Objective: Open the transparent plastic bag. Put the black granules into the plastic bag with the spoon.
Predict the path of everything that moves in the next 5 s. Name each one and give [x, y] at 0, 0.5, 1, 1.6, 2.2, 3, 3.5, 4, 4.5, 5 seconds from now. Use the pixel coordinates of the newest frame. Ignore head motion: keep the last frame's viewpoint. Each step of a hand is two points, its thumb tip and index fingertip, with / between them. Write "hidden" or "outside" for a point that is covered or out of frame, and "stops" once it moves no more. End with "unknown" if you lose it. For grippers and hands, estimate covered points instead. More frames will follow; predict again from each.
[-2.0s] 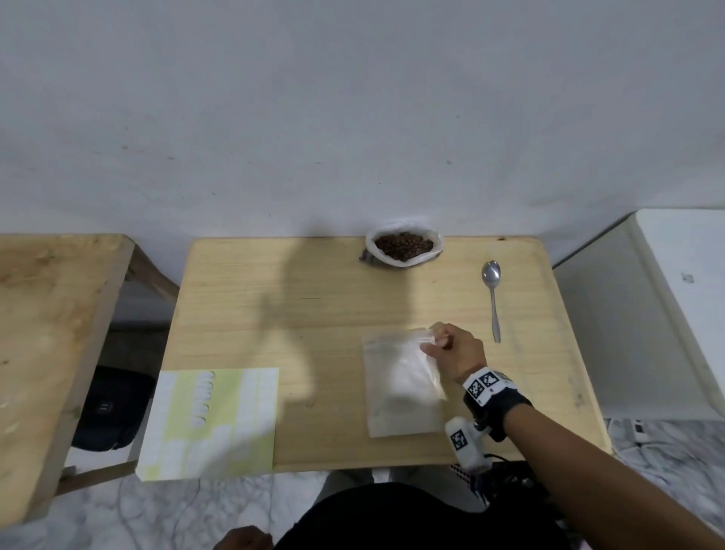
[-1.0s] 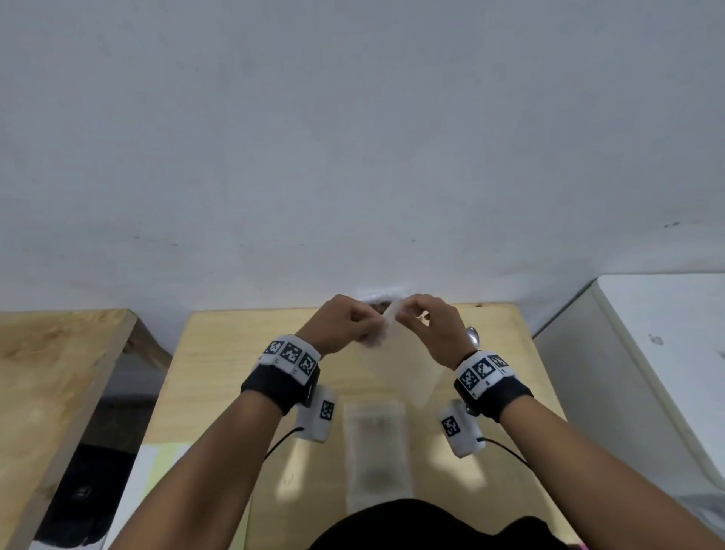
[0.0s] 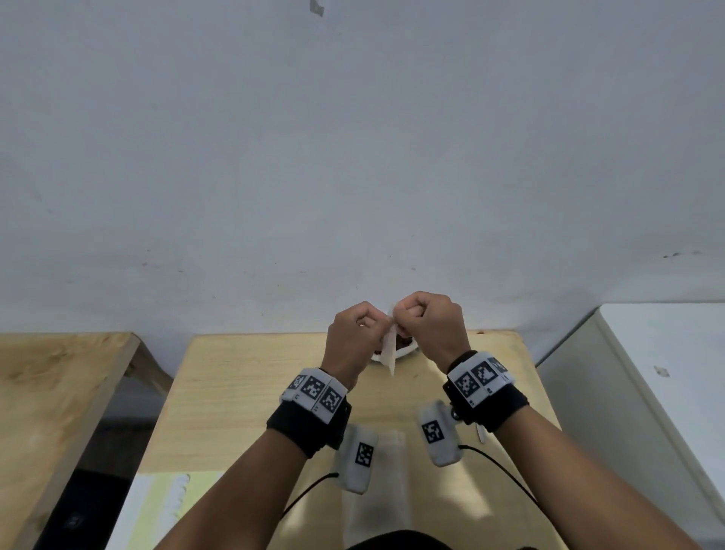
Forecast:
transparent plastic zip bag: [389, 346] [404, 345] [411, 352] [402, 351] [408, 351] [392, 390] [382, 386] [353, 368] [336, 354] [339, 352]
metal spoon: hidden hidden hidden hidden hidden [477, 383] [460, 393] [447, 371] [409, 330] [401, 339]
left hand: [389, 320]/[386, 329] [380, 312]/[381, 321] [389, 317]/[394, 319] [376, 322]/[380, 336] [435, 385]/[401, 318] [413, 409]/[385, 357] [400, 401]/[367, 356] [372, 386]/[348, 342] [353, 367]/[328, 326] [356, 363]/[334, 326]
right hand: [399, 312]/[400, 319] [406, 310]/[408, 315] [408, 321]/[408, 327] [411, 322]/[407, 325] [424, 340]/[421, 339] [475, 419]/[480, 419] [484, 410]/[479, 410] [481, 364]/[470, 365] [428, 324]/[421, 327] [429, 334]/[418, 344]

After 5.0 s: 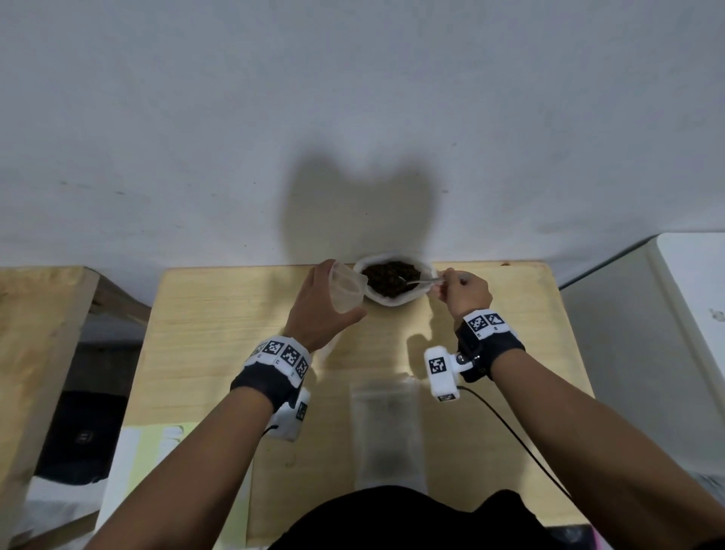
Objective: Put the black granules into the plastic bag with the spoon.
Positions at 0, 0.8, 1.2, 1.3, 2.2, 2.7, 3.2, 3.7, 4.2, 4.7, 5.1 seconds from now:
transparent plastic zip bag: [344, 295] [349, 297] [358, 305] [355, 306] [342, 301] [343, 301] [355, 307] [339, 298] [340, 297] [341, 298] [349, 305]
metal spoon: [421, 281] [422, 265] [396, 272] [404, 266] [411, 283] [422, 277] [397, 275] [436, 276] [407, 282] stops
left hand: [365, 309]/[337, 262] [373, 311]/[338, 266] [383, 306]/[342, 264] [379, 305]/[338, 264] [366, 303]/[335, 261] [366, 314]/[337, 269] [379, 310]/[340, 266] [360, 307]/[322, 266] [364, 302]/[333, 264] [364, 306]/[333, 265] [367, 322]/[337, 277]
right hand: [450, 270]/[438, 282] [457, 253]/[446, 258] [421, 255]/[412, 260] [441, 248]/[428, 253] [432, 272]/[420, 287] [455, 270]/[443, 273] [427, 258]/[417, 264] [467, 267]/[457, 269] [426, 271]/[417, 281] [435, 274]/[424, 275] [443, 268]/[431, 273]

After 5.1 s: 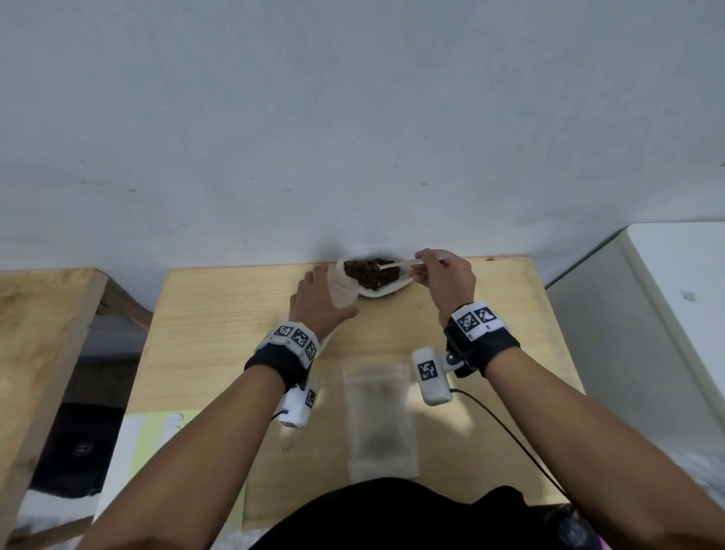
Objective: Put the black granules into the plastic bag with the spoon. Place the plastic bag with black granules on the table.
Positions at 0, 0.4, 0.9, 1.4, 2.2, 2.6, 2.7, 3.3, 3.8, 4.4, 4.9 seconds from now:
transparent plastic zip bag: [341, 295] [348, 295] [335, 286] [339, 290] [346, 303] [346, 293] [348, 292] [358, 287] [363, 296] [366, 357] [315, 432]
metal spoon: [395, 264] [383, 260] [400, 269] [396, 279] stops
left hand: [358, 309]/[330, 269] [367, 302]/[332, 263] [355, 286]/[323, 250] [360, 292]/[331, 254] [357, 281]/[327, 280] [347, 269]/[322, 276] [347, 270]/[328, 273] [353, 270]/[354, 270] [356, 282]/[356, 286] [334, 328]/[332, 330] [282, 393]/[285, 398]
right hand: [425, 254]/[415, 259] [414, 247]/[404, 251] [419, 257]/[412, 262] [407, 261]/[411, 256] [366, 256]/[363, 267] [370, 268]/[369, 263] [373, 264]/[371, 262] [370, 264]/[371, 267] [378, 274]/[382, 279] [401, 320]/[402, 326] [402, 385]/[400, 386]

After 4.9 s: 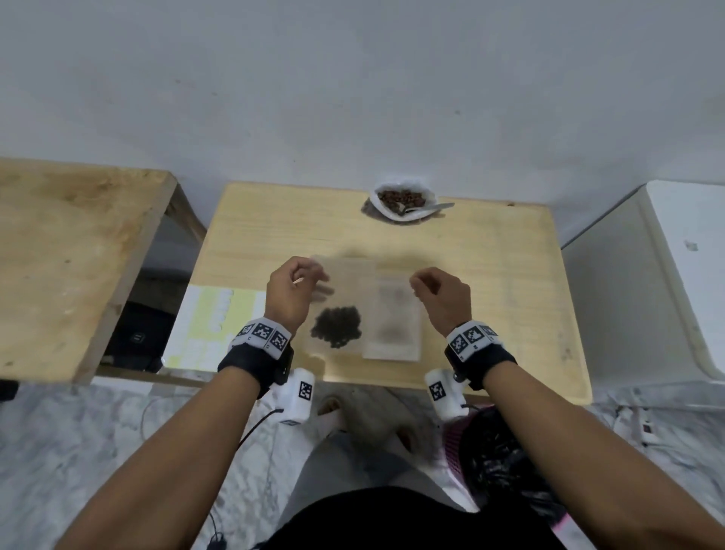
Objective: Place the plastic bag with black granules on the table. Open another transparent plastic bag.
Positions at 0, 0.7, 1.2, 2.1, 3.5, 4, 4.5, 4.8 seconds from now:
transparent plastic zip bag: [340, 306] [322, 331] [319, 336] stops
transparent plastic zip bag: [392, 318] [392, 318] [390, 316] [436, 273] [431, 192] [438, 196] [416, 194] [397, 190]
left hand: [319, 266]/[320, 272] [301, 291]/[301, 293] [299, 292]/[297, 295] [416, 236]/[413, 237] [426, 180]/[432, 159] [421, 182]/[421, 187] [413, 157]/[413, 161] [417, 218]/[394, 161]
right hand: [415, 280]/[413, 281] [407, 300]/[419, 306] [414, 303]/[416, 309] [455, 247]/[449, 257] [450, 174]/[444, 181] [464, 174]/[451, 179] [435, 164]/[430, 176] [410, 175]/[406, 180]

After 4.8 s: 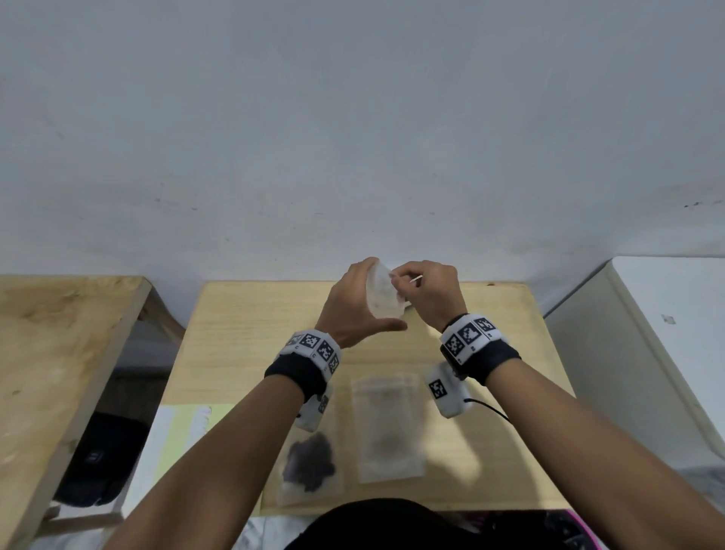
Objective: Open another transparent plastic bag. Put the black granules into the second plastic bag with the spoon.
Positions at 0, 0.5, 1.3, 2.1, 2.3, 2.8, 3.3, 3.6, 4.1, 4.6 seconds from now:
transparent plastic zip bag: [384, 294] [366, 296] [360, 297] [362, 299] [360, 297] stops
metal spoon: hidden hidden [398, 282] [401, 293] [406, 293] [411, 276] [389, 271] [411, 267] [408, 284] [406, 291]
left hand: [407, 321]/[378, 264] [376, 316]/[362, 278] [369, 309]/[357, 283] [374, 312]/[360, 281] [370, 310]/[359, 283] [371, 307]/[352, 277] [376, 303]/[350, 275] [374, 303]/[346, 278] [376, 307]/[358, 283] [371, 305]/[353, 281]
right hand: [395, 278]/[392, 283] [394, 279]/[391, 286] [413, 274]/[406, 278] [420, 284]/[411, 294] [427, 285]/[415, 294] [440, 272]/[429, 273] [413, 254]/[404, 262] [439, 257]/[429, 263] [430, 280]/[421, 283] [430, 289]/[418, 290]

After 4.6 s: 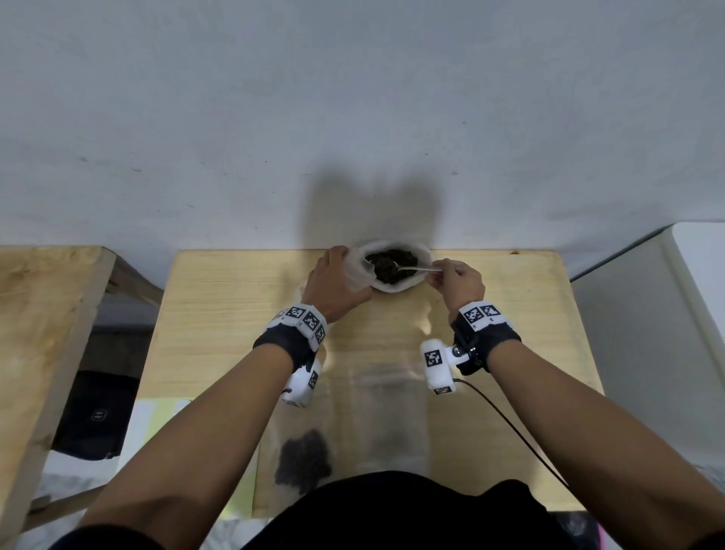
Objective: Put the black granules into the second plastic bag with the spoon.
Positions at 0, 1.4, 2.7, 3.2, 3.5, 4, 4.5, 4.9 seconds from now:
transparent plastic zip bag: [357, 274] [361, 275] [355, 273] [357, 276] [351, 272] [351, 273] [373, 280] [373, 288]
metal spoon: [415, 269] [424, 265] [421, 252] [395, 245] [424, 254] [412, 277] hidden hidden
left hand: [372, 290]/[351, 257] [377, 291]/[353, 259] [372, 288]/[345, 253] [375, 282]/[346, 247] [369, 277]/[340, 243] [371, 275]/[342, 238] [383, 293]/[364, 249] [374, 270]/[365, 265]
right hand: [443, 265]/[429, 266] [451, 251]/[440, 260] [458, 249]/[445, 249] [431, 229]/[418, 235] [459, 243]/[447, 247] [433, 271]/[436, 270] [390, 260]/[388, 254] [391, 249]/[389, 260]

